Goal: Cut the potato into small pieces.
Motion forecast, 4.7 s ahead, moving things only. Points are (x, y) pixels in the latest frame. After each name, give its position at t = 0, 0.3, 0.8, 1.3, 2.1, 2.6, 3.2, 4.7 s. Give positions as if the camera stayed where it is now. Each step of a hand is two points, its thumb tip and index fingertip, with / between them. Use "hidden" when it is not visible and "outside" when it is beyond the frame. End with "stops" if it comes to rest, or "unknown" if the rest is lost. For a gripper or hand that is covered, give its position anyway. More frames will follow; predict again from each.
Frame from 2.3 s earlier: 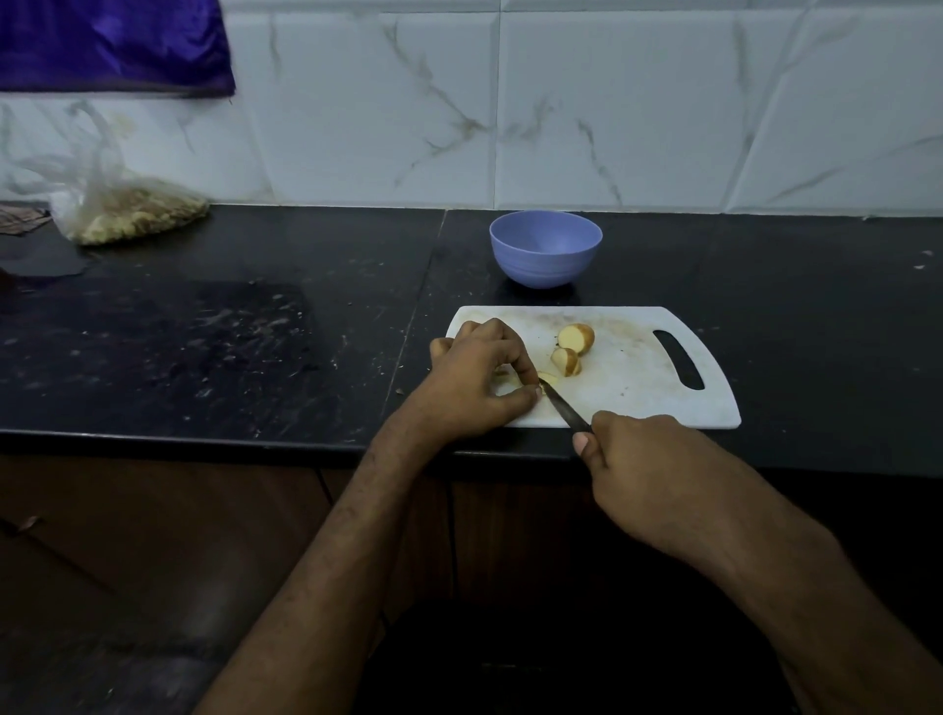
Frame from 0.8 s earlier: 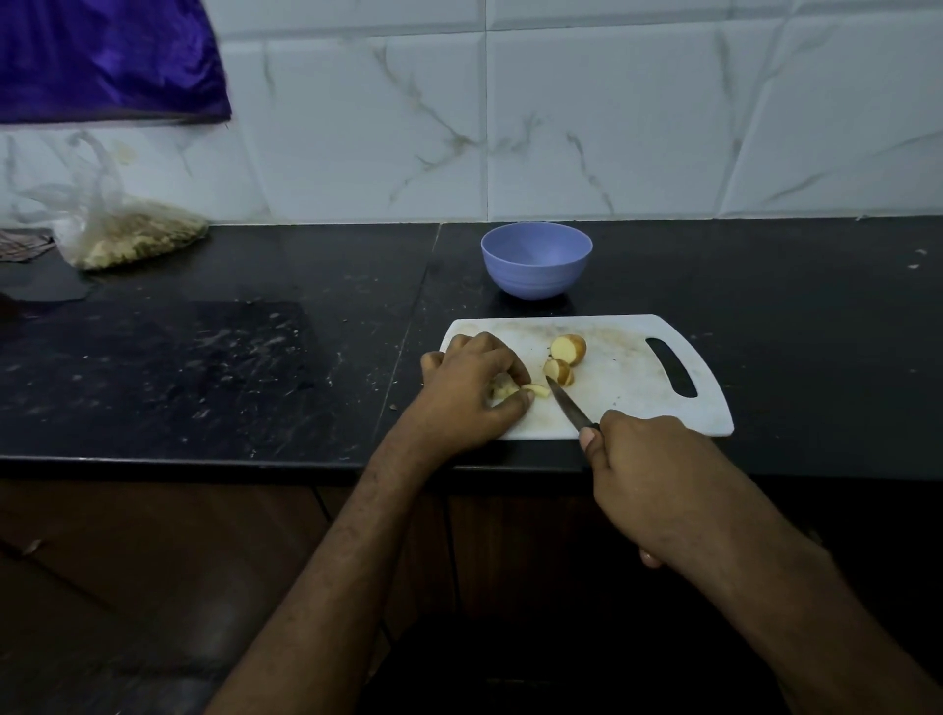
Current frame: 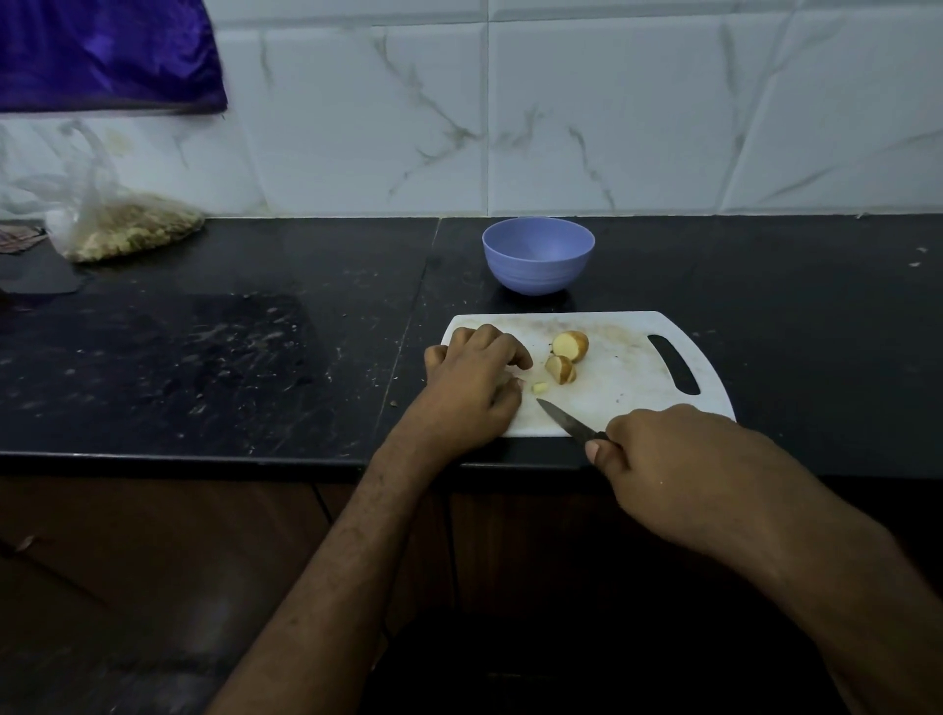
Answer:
small black-handled knife: (579, 429) (612, 420) (617, 425) (619, 426) (633, 428) (615, 421) (619, 434) (621, 423)
potato slice with skin: (557, 367) (557, 367) (557, 367) (553, 368) (568, 399) (567, 403) (568, 400) (546, 397)
left hand: (518, 377)/(532, 361) (546, 393)/(559, 375) (550, 389)/(550, 339) (561, 365)/(567, 345) (582, 404)/(570, 373) (572, 403)/(564, 371) (569, 404)/(564, 374) (556, 404)/(550, 367)
right hand: (584, 435)/(617, 462) (618, 421)/(647, 450) (623, 439)/(635, 455) (632, 438)/(636, 456) (645, 435)/(671, 471) (625, 421)/(654, 452) (634, 441)/(683, 482) (635, 426)/(666, 463)

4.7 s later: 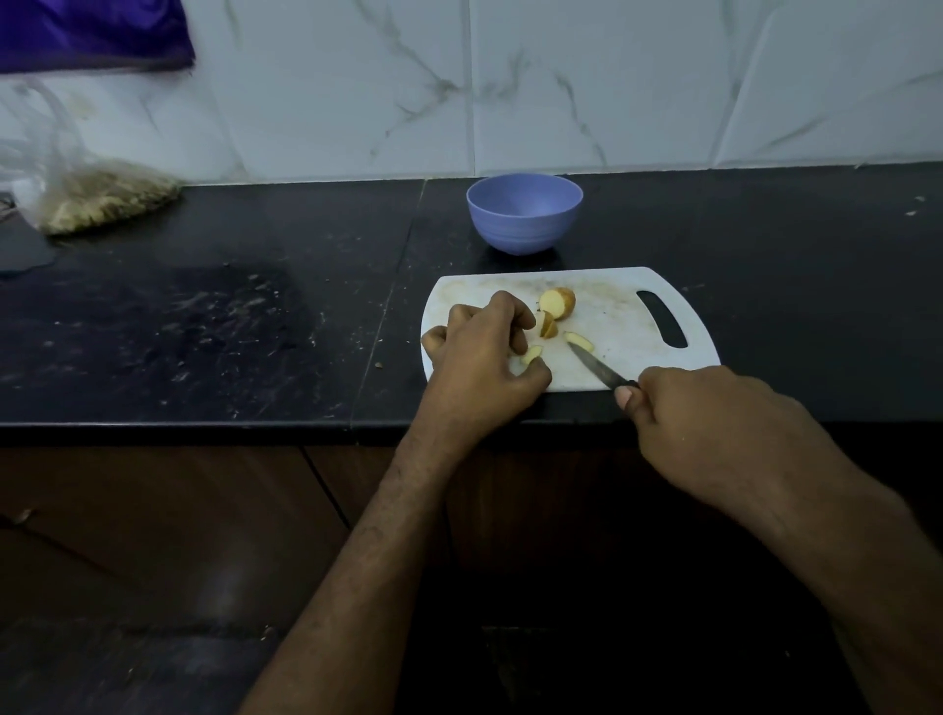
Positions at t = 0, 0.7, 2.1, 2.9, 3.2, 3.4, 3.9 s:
small black-handled knife: (606, 374) (575, 384) (551, 376) (626, 360) (624, 374) (633, 370) (603, 373)
left hand: (542, 360)/(535, 323) (533, 354)/(526, 317) (525, 354)/(519, 315) (578, 353)/(570, 325) (581, 338)/(569, 320) (574, 341)/(560, 332) (564, 351)/(560, 339)
right hand: (619, 376)/(650, 412) (577, 398)/(606, 427) (556, 396)/(569, 392) (633, 362)/(659, 394) (638, 378)/(663, 408) (646, 370)/(671, 402) (610, 375)/(636, 408)

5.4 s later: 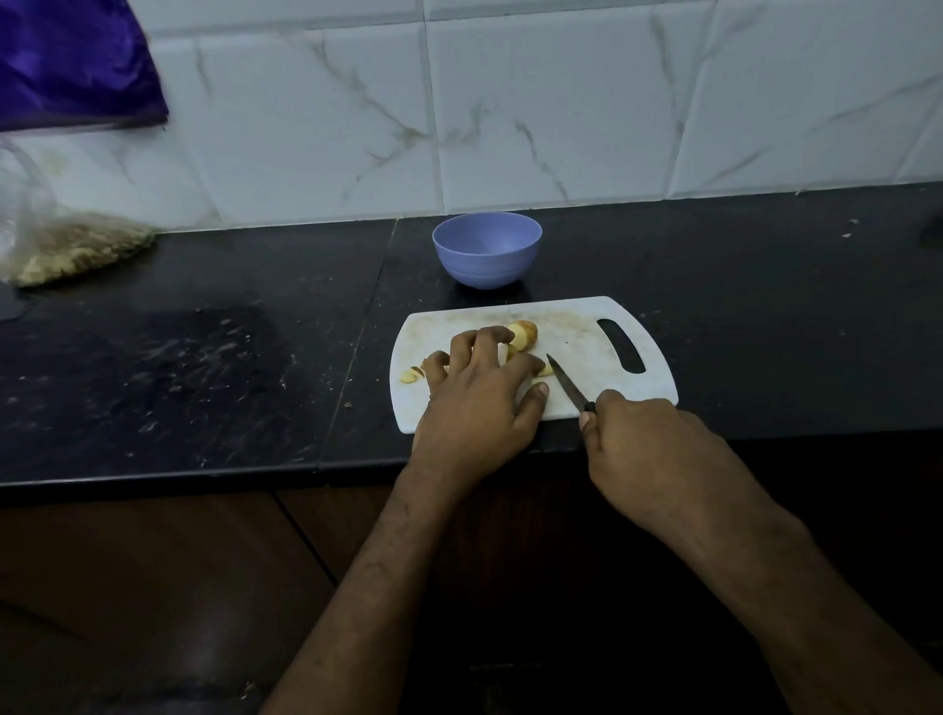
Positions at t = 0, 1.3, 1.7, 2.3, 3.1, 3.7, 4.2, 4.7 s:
potato slice with skin: (509, 356) (509, 356) (510, 350) (509, 337) (540, 383) (540, 383) (532, 380) (532, 381)
left hand: (546, 382)/(539, 361) (463, 358)/(462, 350) (513, 346)/(512, 329) (495, 332)/(502, 316) (542, 381)/(540, 363) (539, 381)/(540, 364) (529, 380)/(531, 362) (526, 377)/(530, 357)
right hand: (585, 407)/(600, 417) (578, 393)/(599, 415) (599, 388)/(615, 412) (604, 385)/(622, 414) (598, 399)/(619, 430) (594, 421)/(617, 445) (578, 405)/(604, 435) (574, 422)/(596, 441)

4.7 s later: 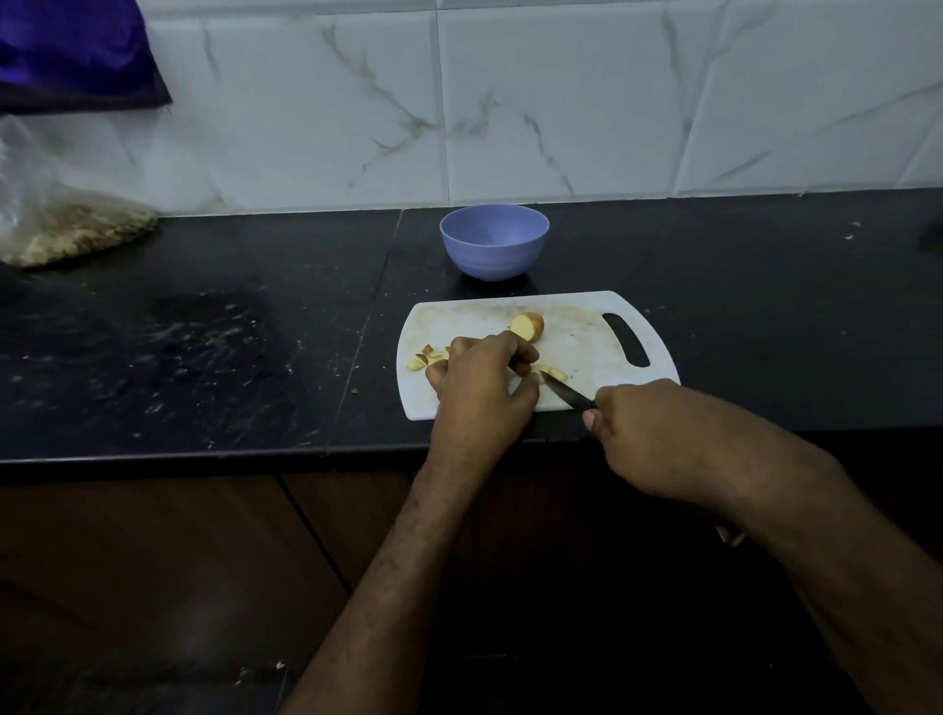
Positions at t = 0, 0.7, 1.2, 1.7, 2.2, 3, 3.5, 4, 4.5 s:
small black-handled knife: (575, 398) (588, 398) (595, 396) (589, 391) (592, 389) (603, 384) (591, 380) (599, 395) (580, 397)
potato slice with skin: (539, 372) (526, 366) (552, 374) (516, 348) (499, 357) hidden hidden hidden hidden
small potato end piece: (524, 350) (524, 350) (524, 350) (524, 350) (524, 350) (535, 354) (553, 373) stops
left hand: (533, 367)/(538, 347) (507, 368)/(522, 335) (560, 376)/(559, 352) (507, 355)/(511, 342) (473, 356)/(493, 324) (535, 341)/(530, 339) (551, 364)/(551, 362) (548, 362)/(542, 363) (540, 363)/(540, 363)
right hand: (581, 412)/(603, 431) (603, 399)/(636, 431) (613, 398)/(648, 436) (604, 392)/(643, 429) (606, 392)/(639, 427) (614, 385)/(644, 420) (603, 379)/(626, 417) (619, 392)/(653, 438) (593, 407)/(618, 436)

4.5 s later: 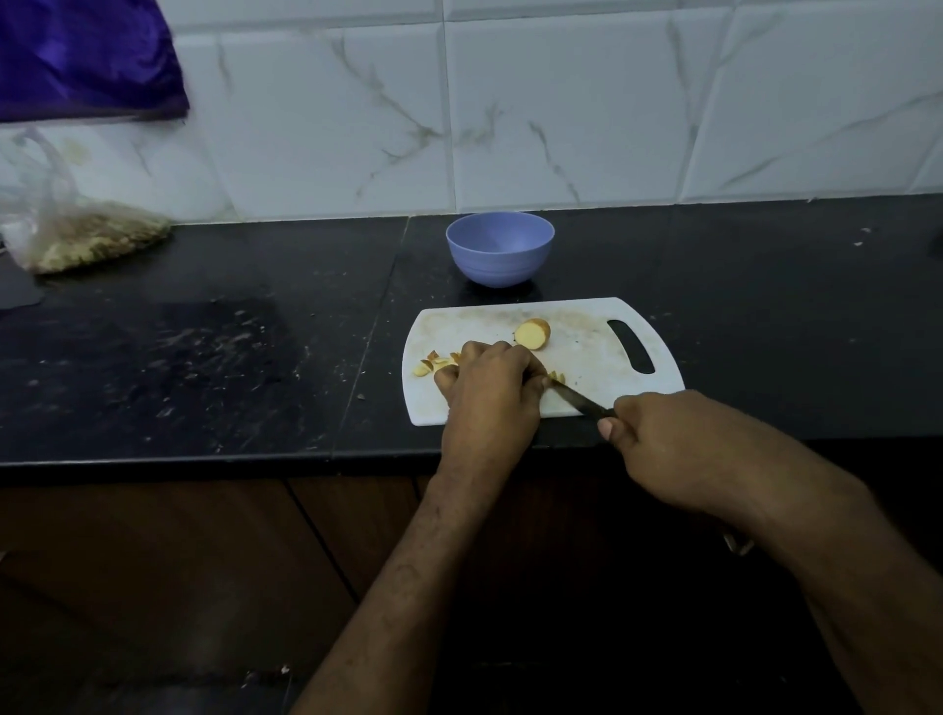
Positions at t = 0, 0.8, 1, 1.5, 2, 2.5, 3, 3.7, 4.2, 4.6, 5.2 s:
small black-handled knife: (584, 404) (601, 348) (585, 325) (575, 322) (575, 318) (579, 317) (579, 317) (599, 349) (576, 364) stops
rounded potato chunk: (532, 333) (532, 333) (532, 333) (532, 333) (540, 329) (556, 352) stops
left hand: (544, 370)/(543, 370) (569, 367)/(566, 359) (557, 358)/(560, 359) (474, 325)/(480, 320) (545, 319)/(540, 312) (563, 359)/(572, 322) (558, 362)/(559, 334) (548, 351)/(545, 320) (537, 344)/(535, 330) stops
right hand: (596, 414)/(622, 443) (617, 356)/(639, 388) (595, 333)/(614, 360) (596, 331)/(616, 358) (598, 329)/(615, 354) (601, 329)/(615, 354) (600, 328)/(614, 353) (612, 361)/(622, 388) (587, 365)/(608, 403) (582, 372)/(604, 398) (574, 369)/(596, 383)

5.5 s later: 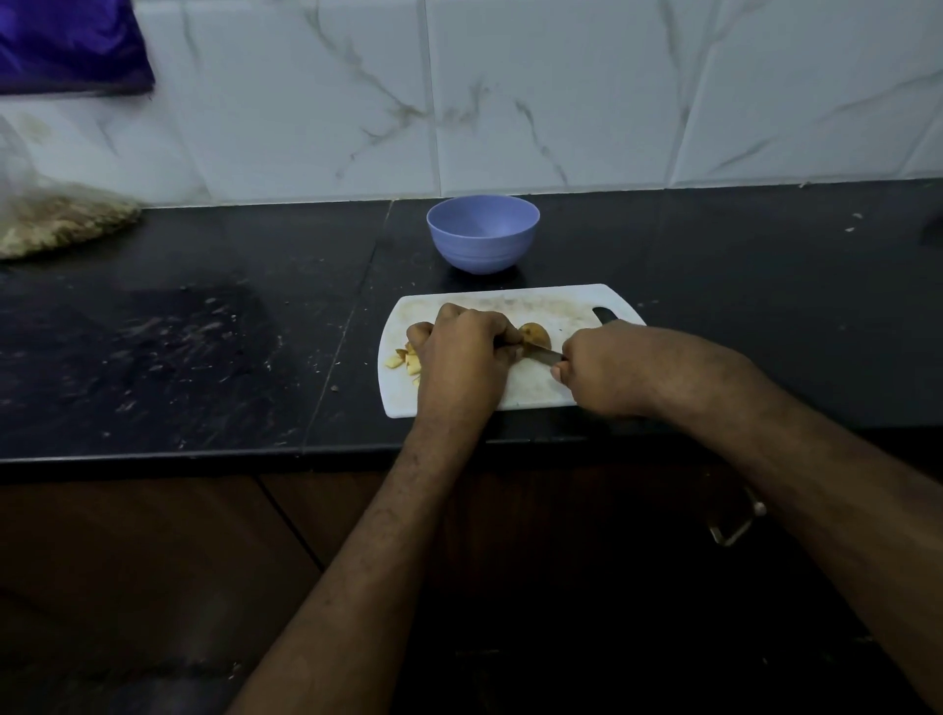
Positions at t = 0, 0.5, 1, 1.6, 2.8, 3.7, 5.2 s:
small black-handled knife: (547, 357) (576, 378) (564, 350) (546, 349) (567, 340) (584, 371) (586, 373)
left hand: (518, 336)/(518, 328) (509, 335)/(519, 314) (532, 330)/(528, 322) (530, 329)/(527, 324) (540, 331)/(533, 316) (548, 336)/(530, 317) (546, 337)/(535, 321)
right hand: (552, 364)/(570, 368) (584, 384)/(624, 423) (574, 357)/(603, 391) (546, 353)/(562, 370) (573, 346)/(602, 382) (594, 376)/(630, 412) (595, 379)/(628, 413)

